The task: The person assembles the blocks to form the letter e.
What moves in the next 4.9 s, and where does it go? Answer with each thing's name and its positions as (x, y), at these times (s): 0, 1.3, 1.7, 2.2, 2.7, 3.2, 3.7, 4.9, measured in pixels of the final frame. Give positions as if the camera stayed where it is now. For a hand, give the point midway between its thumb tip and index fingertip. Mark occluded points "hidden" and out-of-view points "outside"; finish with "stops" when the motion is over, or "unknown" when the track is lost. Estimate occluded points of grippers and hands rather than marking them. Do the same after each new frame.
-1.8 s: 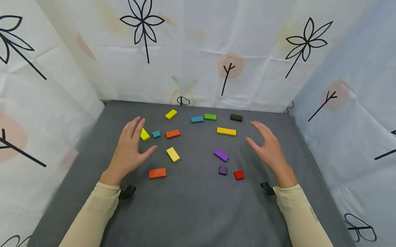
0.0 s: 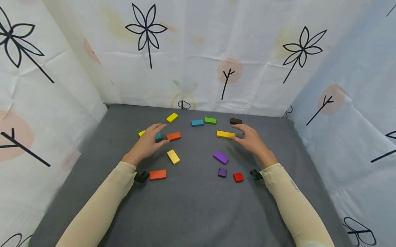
orange rectangular block: (174, 137) (174, 137) (174, 136) (175, 136) (178, 135) (182, 136) (188, 137) (194, 140)
long yellow block: (226, 134) (226, 134) (226, 135) (226, 134) (225, 135) (220, 136) (215, 137) (211, 142)
left hand: (166, 134) (174, 136) (174, 136) (174, 136) (178, 135) (182, 136) (187, 137) (194, 141)
right hand: (231, 133) (226, 135) (226, 135) (226, 134) (225, 135) (220, 136) (215, 138) (211, 142)

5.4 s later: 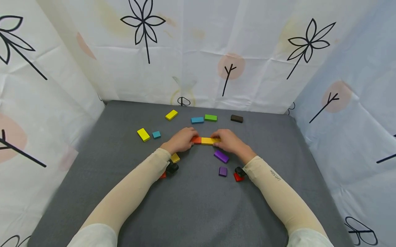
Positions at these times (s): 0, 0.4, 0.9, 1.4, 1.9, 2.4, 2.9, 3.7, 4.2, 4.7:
left hand: (195, 141) (195, 141) (196, 141) (196, 141) (203, 141) (210, 149) (209, 151) stops
right hand: (210, 142) (210, 141) (210, 141) (210, 142) (215, 138) (219, 134) (223, 126) (235, 114) stops

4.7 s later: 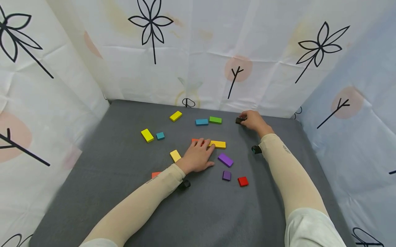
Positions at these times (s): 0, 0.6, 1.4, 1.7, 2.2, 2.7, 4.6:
dark brown block: (240, 121) (240, 121) (240, 120) (239, 122) (235, 122) (234, 124) (225, 134)
right hand: (240, 120) (239, 120) (239, 120) (238, 121) (234, 122) (233, 123) (224, 133)

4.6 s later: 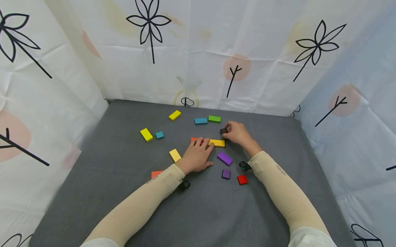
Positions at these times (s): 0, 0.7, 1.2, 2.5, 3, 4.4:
right hand: (223, 132) (222, 133) (222, 133) (223, 129) (222, 120) (213, 117)

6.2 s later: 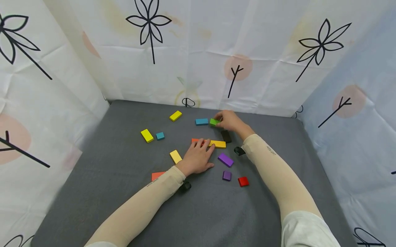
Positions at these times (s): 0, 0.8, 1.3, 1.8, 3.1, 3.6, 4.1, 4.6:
right hand: (214, 122) (213, 125) (214, 126) (214, 127) (213, 124) (208, 118) (203, 117) (201, 120)

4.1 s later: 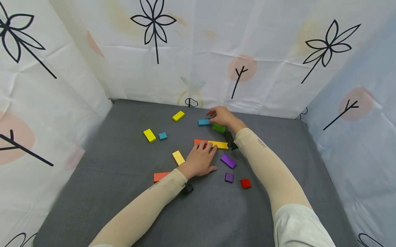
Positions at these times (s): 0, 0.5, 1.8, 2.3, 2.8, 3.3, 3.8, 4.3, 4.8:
left hand: (217, 159) (217, 159) (217, 159) (217, 159) (217, 159) (217, 159) (217, 159) (218, 155) (202, 129)
right hand: (207, 118) (204, 120) (205, 123) (205, 124) (205, 125) (205, 125) (206, 122) (217, 117) (222, 127)

